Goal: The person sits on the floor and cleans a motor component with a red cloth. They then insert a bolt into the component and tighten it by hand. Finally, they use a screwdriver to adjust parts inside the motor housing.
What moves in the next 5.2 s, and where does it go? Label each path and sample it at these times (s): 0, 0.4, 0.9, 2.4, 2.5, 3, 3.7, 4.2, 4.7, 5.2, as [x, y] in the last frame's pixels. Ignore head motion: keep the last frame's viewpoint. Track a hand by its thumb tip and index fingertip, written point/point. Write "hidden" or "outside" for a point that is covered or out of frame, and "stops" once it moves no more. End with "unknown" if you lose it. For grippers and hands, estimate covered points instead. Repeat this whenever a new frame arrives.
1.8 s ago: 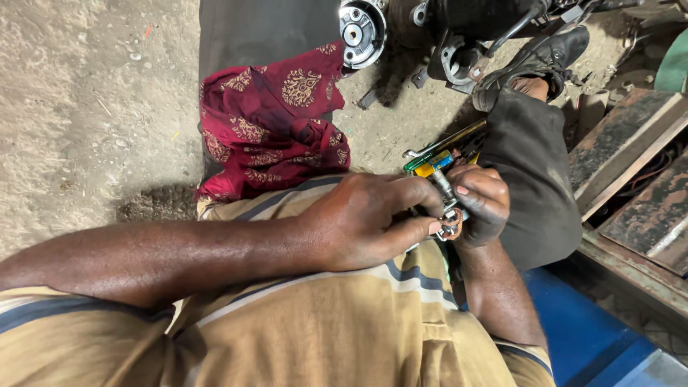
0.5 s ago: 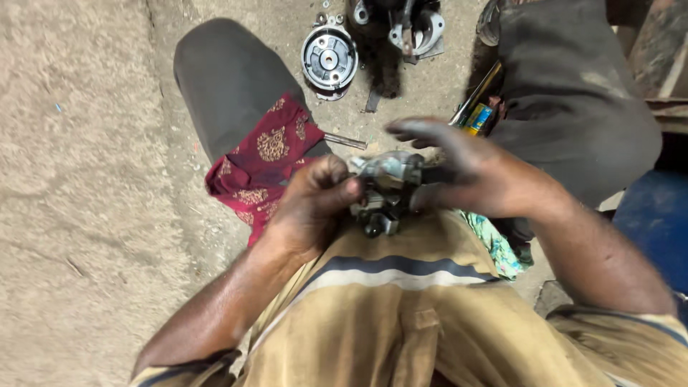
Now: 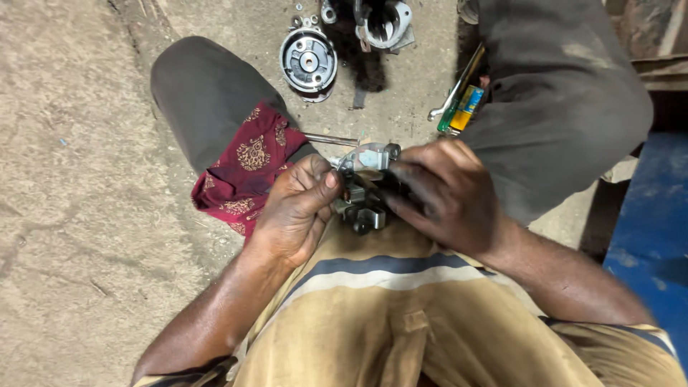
round metal brush holder plate: [369, 188] [364, 187] [364, 188] [349, 188] [346, 195] [353, 193] [363, 202] [364, 206] [355, 207] [353, 206]
left hand: [334, 177]/[329, 179] [339, 172]/[330, 181] [345, 174]/[336, 187] [312, 173]/[312, 183] [303, 168]/[305, 182] [302, 177]/[311, 181] [331, 186]/[326, 193] [336, 189]/[336, 190] [327, 191]/[332, 194] [326, 185]/[314, 194]
right hand: [393, 203]/[398, 172] [388, 204]/[382, 187] [397, 221]/[392, 212] [393, 176]/[378, 164] [396, 190]/[385, 169] [399, 192]/[398, 173] [395, 240]/[392, 226] [396, 238]/[394, 224] [406, 240]/[368, 213] [400, 229]/[367, 209]

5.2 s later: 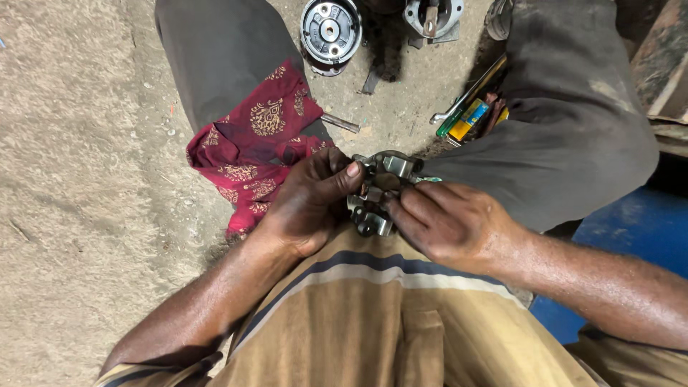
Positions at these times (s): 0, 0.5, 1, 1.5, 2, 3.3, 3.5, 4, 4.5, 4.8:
round metal brush holder plate: [381, 193] [384, 198] [380, 197] [364, 189] [349, 199] [377, 220] [376, 230] [363, 235] [368, 229] [377, 231]
left hand: [355, 166]/[340, 174] [361, 173]/[346, 179] [353, 170]/[346, 174] [306, 169]/[323, 160] [298, 174]/[322, 170] [336, 240]/[319, 208] [337, 253]/[318, 220] [331, 262]/[313, 224] [337, 246]/[321, 215] [348, 228]/[336, 208]
right hand: [423, 224]/[396, 199] [425, 230]/[398, 204] [418, 229]/[399, 206] [415, 166]/[376, 170] [386, 182]/[351, 186] [397, 248]/[380, 203] [393, 259]/[383, 224] [378, 255]/[378, 209] [390, 243]/[371, 213] [420, 220]/[392, 208]

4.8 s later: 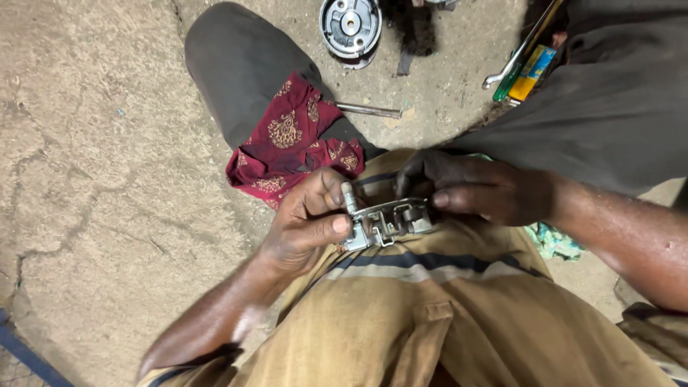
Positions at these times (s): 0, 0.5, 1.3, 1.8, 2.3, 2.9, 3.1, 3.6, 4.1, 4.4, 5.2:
round metal brush holder plate: [384, 223] [399, 260] [391, 283] [385, 236] outside outside outside outside outside outside [356, 242]
left hand: [344, 225]/[340, 204] [364, 293]/[380, 256] [350, 339]/[368, 296] [334, 288]/[368, 258] outside outside outside outside outside outside [345, 264]/[335, 219]
right hand: [437, 206]/[405, 196] [460, 248]/[427, 240] [471, 299]/[440, 290] [469, 264]/[447, 250] outside outside outside outside outside outside [391, 236]/[352, 191]

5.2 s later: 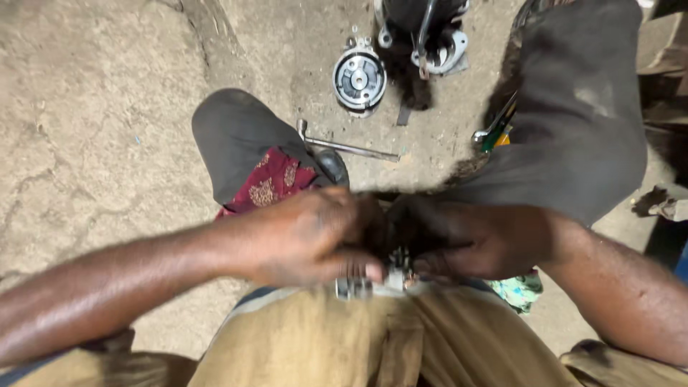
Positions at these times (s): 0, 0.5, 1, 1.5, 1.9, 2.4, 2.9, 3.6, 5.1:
round metal brush holder plate: [382, 271] [385, 286] [344, 196] [368, 199] [369, 212] [362, 226] [359, 233] [365, 232] [352, 205]
left hand: [376, 289]/[362, 247] [366, 339]/[369, 273] [312, 198]/[316, 182] [341, 236]/[333, 192] [347, 249]/[343, 204] [340, 249]/[341, 222] [335, 247]/[353, 228] [318, 219]/[351, 216] [357, 232]/[334, 199]
right hand: [416, 269]/[379, 224] [445, 296]/[415, 262] [374, 232]/[346, 185] [377, 216]/[378, 182] [386, 224]/[381, 176] [380, 229]/[371, 183] [373, 237]/[365, 191] [378, 237]/[373, 192] [377, 211]/[376, 171]

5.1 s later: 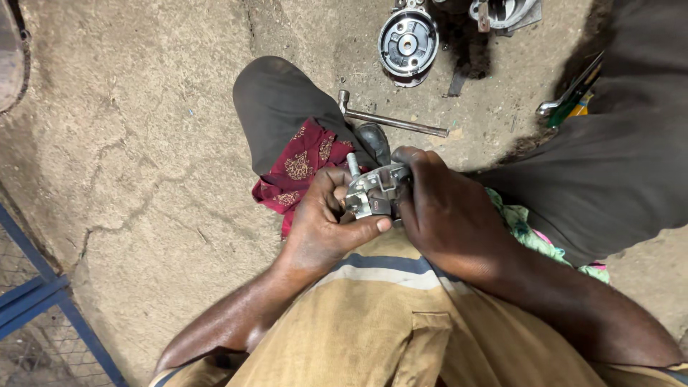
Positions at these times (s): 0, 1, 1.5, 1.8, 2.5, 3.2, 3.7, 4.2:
round metal brush holder plate: [376, 190] [396, 207] [401, 222] [405, 223] [405, 221] [403, 230] [408, 215] [397, 179]
left hand: [381, 219]/[359, 184] [386, 206]/[384, 216] [393, 224]/[402, 214] [395, 228]/[403, 215] [400, 227]/[399, 216] [374, 233]/[389, 230] [381, 271]/[412, 211] [376, 176]/[393, 191]
right hand: [402, 198]/[402, 155] [405, 196]/[392, 164] [408, 213]/[388, 183] [409, 212]/[388, 185] [406, 204]/[377, 187] [403, 213]/[378, 199] [406, 207]/[389, 170] [392, 171]/[380, 143]

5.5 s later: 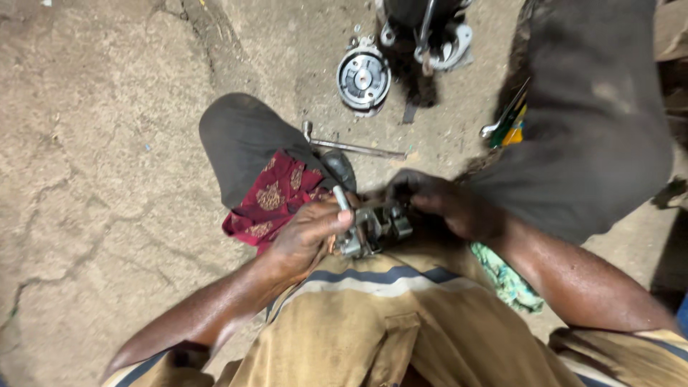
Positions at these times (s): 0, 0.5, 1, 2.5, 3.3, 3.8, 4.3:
round metal brush holder plate: [372, 226] [426, 97] outside outside stops
left hand: [348, 217]/[357, 232] [375, 164]/[382, 127] [385, 46]/[386, 16] [358, 96]/[347, 70] [350, 199]/[340, 188] [312, 229]/[313, 211] [300, 253]/[308, 235]
right hand: [407, 206]/[389, 203] [494, 126]/[455, 110] [506, 10]/outside [542, 90]/[546, 44] [430, 188]/[424, 159] [599, 177]/[602, 168] [512, 112]/[515, 107]

